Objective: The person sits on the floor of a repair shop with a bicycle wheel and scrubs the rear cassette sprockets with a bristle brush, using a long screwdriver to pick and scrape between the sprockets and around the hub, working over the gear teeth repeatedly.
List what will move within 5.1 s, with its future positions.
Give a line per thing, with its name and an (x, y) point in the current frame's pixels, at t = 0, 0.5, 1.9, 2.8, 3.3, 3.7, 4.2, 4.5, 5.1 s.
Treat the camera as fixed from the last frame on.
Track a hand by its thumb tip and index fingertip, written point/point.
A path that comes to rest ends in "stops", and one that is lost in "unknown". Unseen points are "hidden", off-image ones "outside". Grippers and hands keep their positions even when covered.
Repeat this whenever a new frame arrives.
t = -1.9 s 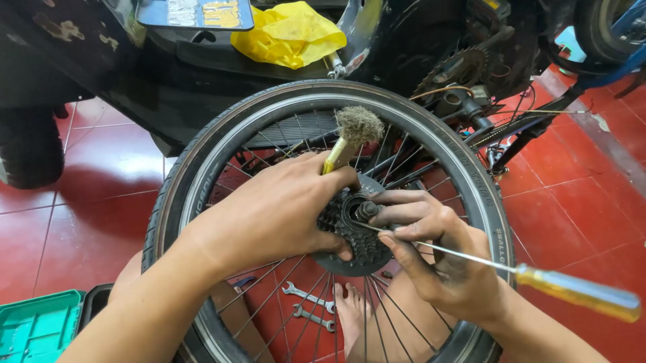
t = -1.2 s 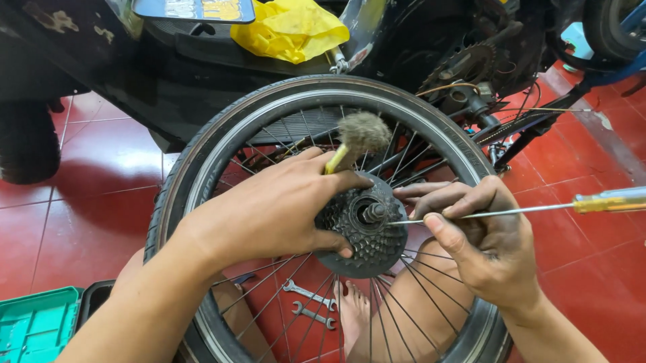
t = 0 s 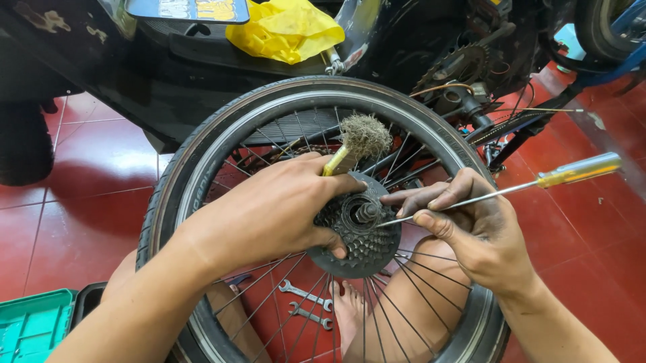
yellow-handled bristle brush: (349, 151) (348, 151) (350, 154) (351, 152) (351, 150) (338, 145) (357, 159) stops
long screwdriver with yellow and blue handle: (510, 190) (498, 179) (532, 186) (497, 172) (509, 188) (513, 184) (513, 179) (519, 174) (520, 192)
left hand: (329, 254)/(354, 189) (331, 253)/(354, 185) (335, 254)/(357, 186) (333, 252)/(353, 187) (342, 260)/(352, 186) (339, 261)/(339, 192) (348, 260)/(363, 188) (351, 261)/(359, 186) (350, 260)/(358, 187)
right hand: (424, 221)/(443, 207) (429, 211)/(446, 204) (431, 203)/(453, 192) (417, 216)/(437, 203) (427, 218)/(442, 213) (434, 210)/(454, 201) (421, 216)/(439, 208) (428, 203)/(451, 196) (418, 221)/(437, 211)

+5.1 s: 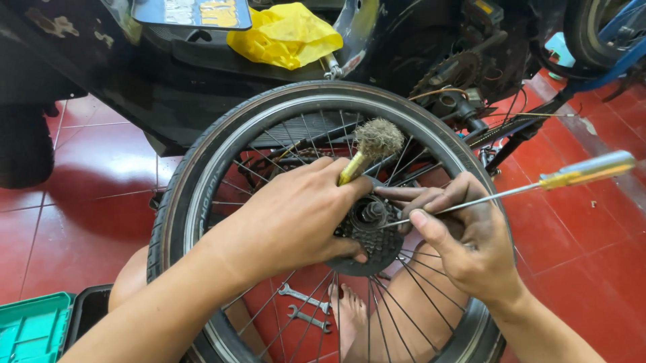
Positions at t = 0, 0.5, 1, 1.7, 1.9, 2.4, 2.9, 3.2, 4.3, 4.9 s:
yellow-handled bristle brush: (364, 157) (361, 156) (361, 154) (349, 148) (342, 143) (359, 167) (361, 166) (359, 168) (363, 176) (330, 148)
long screwdriver with yellow and blue handle: (517, 191) (532, 196) (525, 196) (519, 195) (522, 192) (505, 185) (534, 198) (537, 211) (498, 194) (507, 205)
left hand: (353, 258)/(360, 187) (352, 260)/(361, 185) (354, 259)/(361, 184) (352, 268)/(351, 187) (344, 271)/(345, 177) (340, 254)/(364, 185) (344, 255)/(363, 185) (344, 256)/(363, 185) (342, 256)/(370, 185) (328, 255)/(326, 199)
right hand: (419, 219)/(437, 210) (424, 210)/(447, 199) (417, 222)/(437, 208) (428, 220)/(446, 213) (434, 214)/(453, 206) (414, 222)/(432, 211) (425, 218)/(445, 209) (423, 217)/(446, 206) (407, 229)/(421, 214) (407, 233)/(418, 219)

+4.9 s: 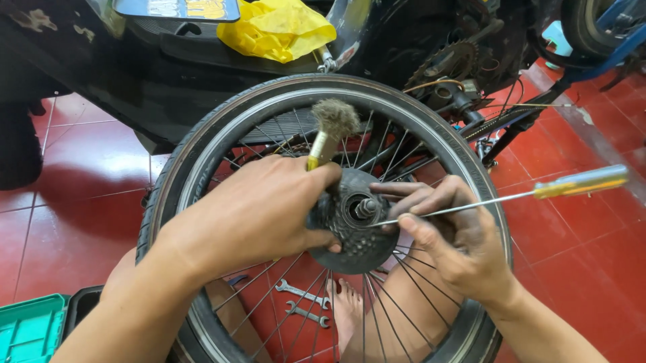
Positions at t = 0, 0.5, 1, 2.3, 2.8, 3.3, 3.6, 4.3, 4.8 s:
yellow-handled bristle brush: (326, 141) (349, 154) (348, 144) (326, 140) (356, 131) (434, 208) (450, 186) (411, 119) (337, 125)
long screwdriver with yellow and blue handle: (508, 198) (524, 218) (489, 286) hidden (439, 167) (471, 277) (503, 224) (381, 128) (311, 136)
bicycle rear wheel with cassette: (339, 222) (342, 222) (343, 220) (348, 224) (348, 224) (348, 224) (344, 220) (357, 224) (357, 224)
left hand: (326, 250)/(323, 193) (334, 250)/(359, 186) (362, 262)/(343, 188) (140, 47)/(245, 17) (142, 58)/(234, 44) (342, 171)/(351, 155) (340, 216)/(359, 180) (323, 162)/(356, 131) (253, 116)/(247, 87)
right hand: (406, 227)/(416, 212) (408, 233)/(428, 220) (379, 239)/(396, 228) (353, 194)/(339, 163) (355, 187)/(344, 163) (408, 253)/(414, 230) (421, 218)/(417, 194) (378, 150)/(383, 133) (335, 163)/(330, 128)

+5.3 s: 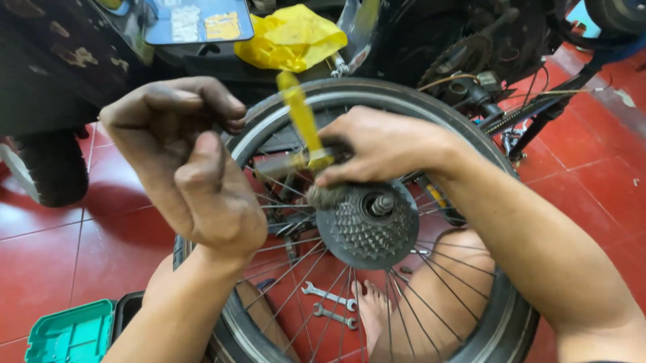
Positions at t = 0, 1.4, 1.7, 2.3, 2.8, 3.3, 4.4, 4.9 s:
yellow-handled bristle brush: (311, 146) (440, 114) (406, 122) (319, 99) (333, 136) (334, 159) (324, 155) (322, 152)
long screwdriver with yellow and blue handle: (298, 160) (440, 120) (415, 147) (525, 106) (495, 165) (481, 159) (446, 148) (432, 162)
left hand: (187, 137)/(178, 101) (356, 252)/(375, 157) (370, 187)/(352, 120) (329, 138)/(307, 96) (333, 154)/(301, 107) (334, 175)/(336, 132) (327, 168)/(326, 125) (325, 167)/(323, 123)
right hand: (324, 182)/(336, 163) (406, 144)/(407, 136) (381, 156)/(381, 153) (504, 108)/(468, 132) (436, 182)/(426, 198) (415, 182)/(408, 194) (385, 195)/(382, 185) (363, 204)/(371, 199)

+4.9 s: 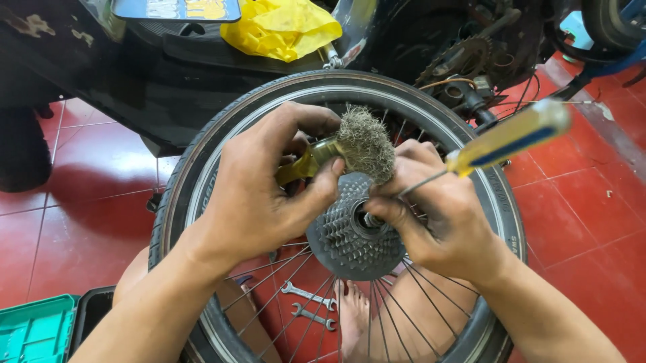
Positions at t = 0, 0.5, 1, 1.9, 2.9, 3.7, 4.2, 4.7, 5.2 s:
yellow-handled bristle brush: (331, 153) (330, 151) (327, 147) (330, 152) (327, 153) (341, 187) (336, 184) (339, 191) (337, 192)
long screwdriver with yellow and blue handle: (449, 169) (450, 163) (433, 152) (479, 159) (474, 212) (496, 227) (492, 182) (517, 308) (479, 325)
left hand: (332, 170)/(334, 120) (330, 167)/(331, 118) (330, 163)/(328, 118) (331, 169)/(330, 122) (330, 170)/(330, 125) (344, 208)/(346, 165) (341, 206)/(335, 170) (349, 217)/(339, 184) (351, 217)/(338, 182)
right hand: (370, 210)/(380, 206) (373, 212)/(385, 211) (364, 216)/(375, 213) (396, 214)/(407, 211) (378, 237)/(383, 237) (380, 251)/(388, 245) (389, 238)/(396, 235) (418, 282)/(439, 273) (393, 274)/(420, 273)

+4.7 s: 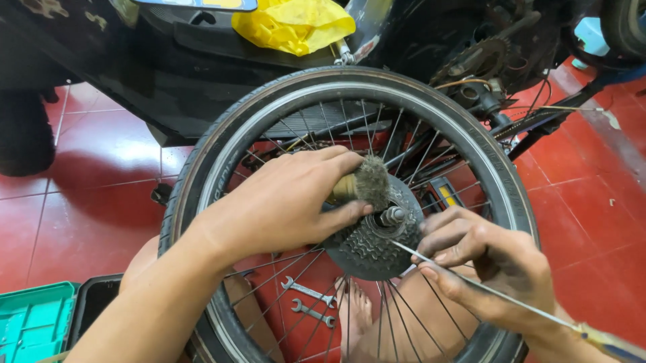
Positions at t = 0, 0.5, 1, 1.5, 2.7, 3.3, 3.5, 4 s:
yellow-handled bristle brush: (351, 186) (349, 187) (352, 194) (352, 197) (352, 196) (351, 198) (349, 199) (348, 192)
long screwdriver with yellow and blue handle: (530, 309) (491, 325) (483, 326) (479, 323) (501, 323) (538, 317) (537, 318) (532, 322)
left hand: (361, 212)/(351, 179) (363, 213)/(350, 177) (366, 223)/(339, 190) (363, 230)/(338, 201) (361, 229)/(339, 198) (359, 231)/(356, 187) (353, 231)/(357, 191) (348, 222)/(357, 189)
right hand: (429, 280)/(452, 272) (404, 272)/(432, 271) (410, 276)/(442, 283) (413, 275)/(444, 283) (415, 273)/(443, 278) (423, 268)/(453, 272) (420, 268)/(449, 270) (414, 270)/(442, 273)

